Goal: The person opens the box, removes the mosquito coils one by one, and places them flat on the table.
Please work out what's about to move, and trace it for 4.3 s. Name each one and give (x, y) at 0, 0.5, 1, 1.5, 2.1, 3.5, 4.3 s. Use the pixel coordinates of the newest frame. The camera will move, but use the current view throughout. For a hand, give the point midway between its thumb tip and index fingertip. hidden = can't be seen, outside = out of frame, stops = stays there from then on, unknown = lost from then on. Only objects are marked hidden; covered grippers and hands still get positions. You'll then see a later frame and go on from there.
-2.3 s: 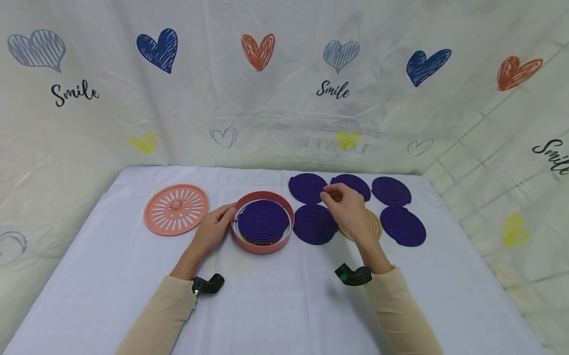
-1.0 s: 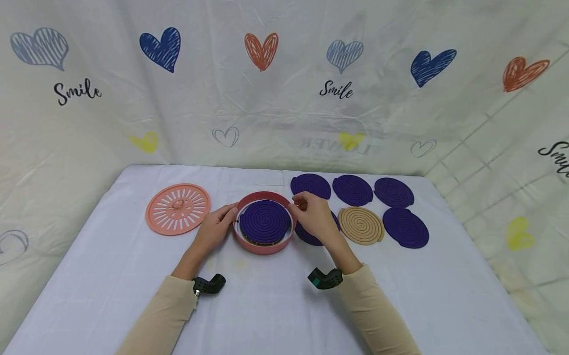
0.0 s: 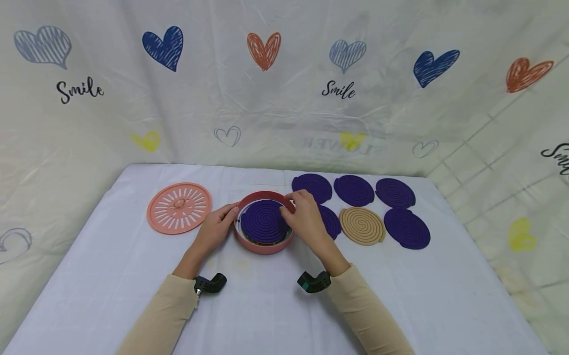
right hand: (289, 204) (281, 209) (275, 213) (272, 214) (271, 213) (276, 215) (284, 209)

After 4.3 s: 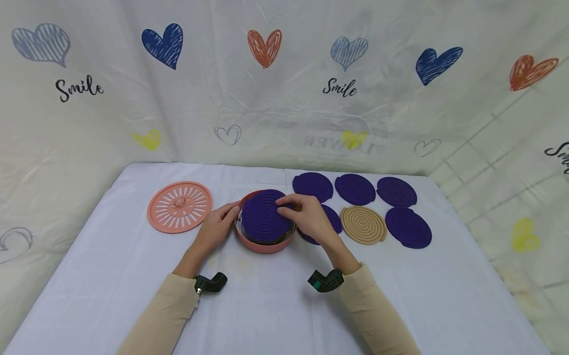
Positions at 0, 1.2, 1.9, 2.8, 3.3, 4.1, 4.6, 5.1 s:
purple mosquito coil: (268, 216) (303, 228) (314, 236) (320, 242) (323, 248) (327, 265) stops
right hand: (284, 208) (320, 223) (334, 233) (340, 237) (343, 243) (346, 258) (348, 261) (353, 259)

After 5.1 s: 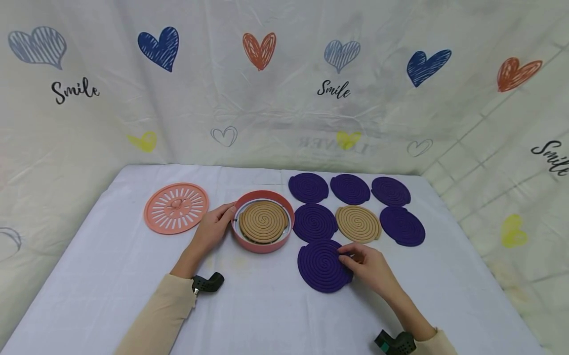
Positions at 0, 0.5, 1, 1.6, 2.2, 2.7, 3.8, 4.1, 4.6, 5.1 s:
right hand: (348, 257) (352, 255) (352, 255) (352, 254) (350, 255) (352, 242) (310, 208) (302, 207) (289, 207) (282, 210)

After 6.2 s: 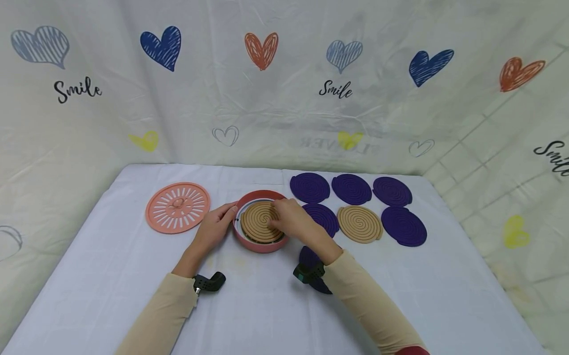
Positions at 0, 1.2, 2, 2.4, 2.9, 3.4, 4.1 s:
right hand: (276, 215) (271, 220) (266, 215) (264, 211) (263, 209) (263, 209) (253, 218)

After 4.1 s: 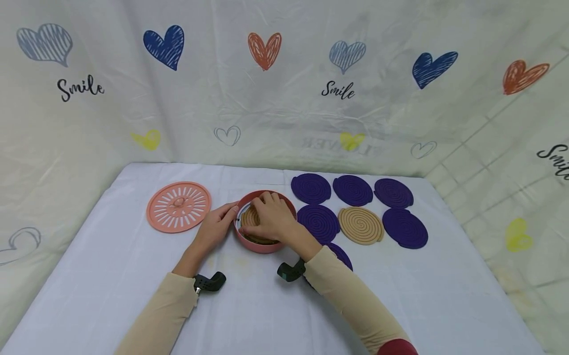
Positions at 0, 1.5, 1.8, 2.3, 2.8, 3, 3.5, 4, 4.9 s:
right hand: (254, 218) (272, 206) (274, 208) (278, 207) (280, 206) (281, 206) (280, 206) (277, 210) (279, 211)

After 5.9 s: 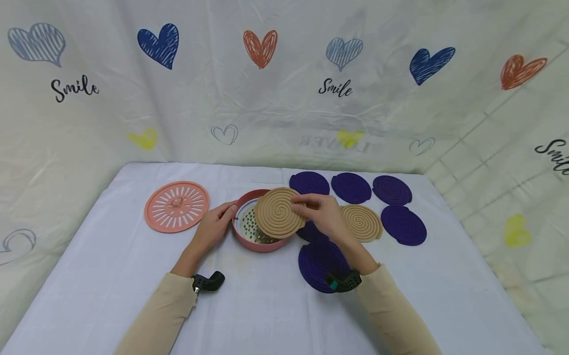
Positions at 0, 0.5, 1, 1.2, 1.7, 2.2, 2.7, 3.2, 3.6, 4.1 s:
tan mosquito coil: (281, 212) (299, 213) (324, 217) (336, 221) (358, 233) (374, 250) (382, 262) (377, 267) stops
right hand: (299, 204) (321, 206) (348, 212) (360, 216) (383, 233) (399, 247) (406, 259) (402, 264) (405, 262) (409, 259)

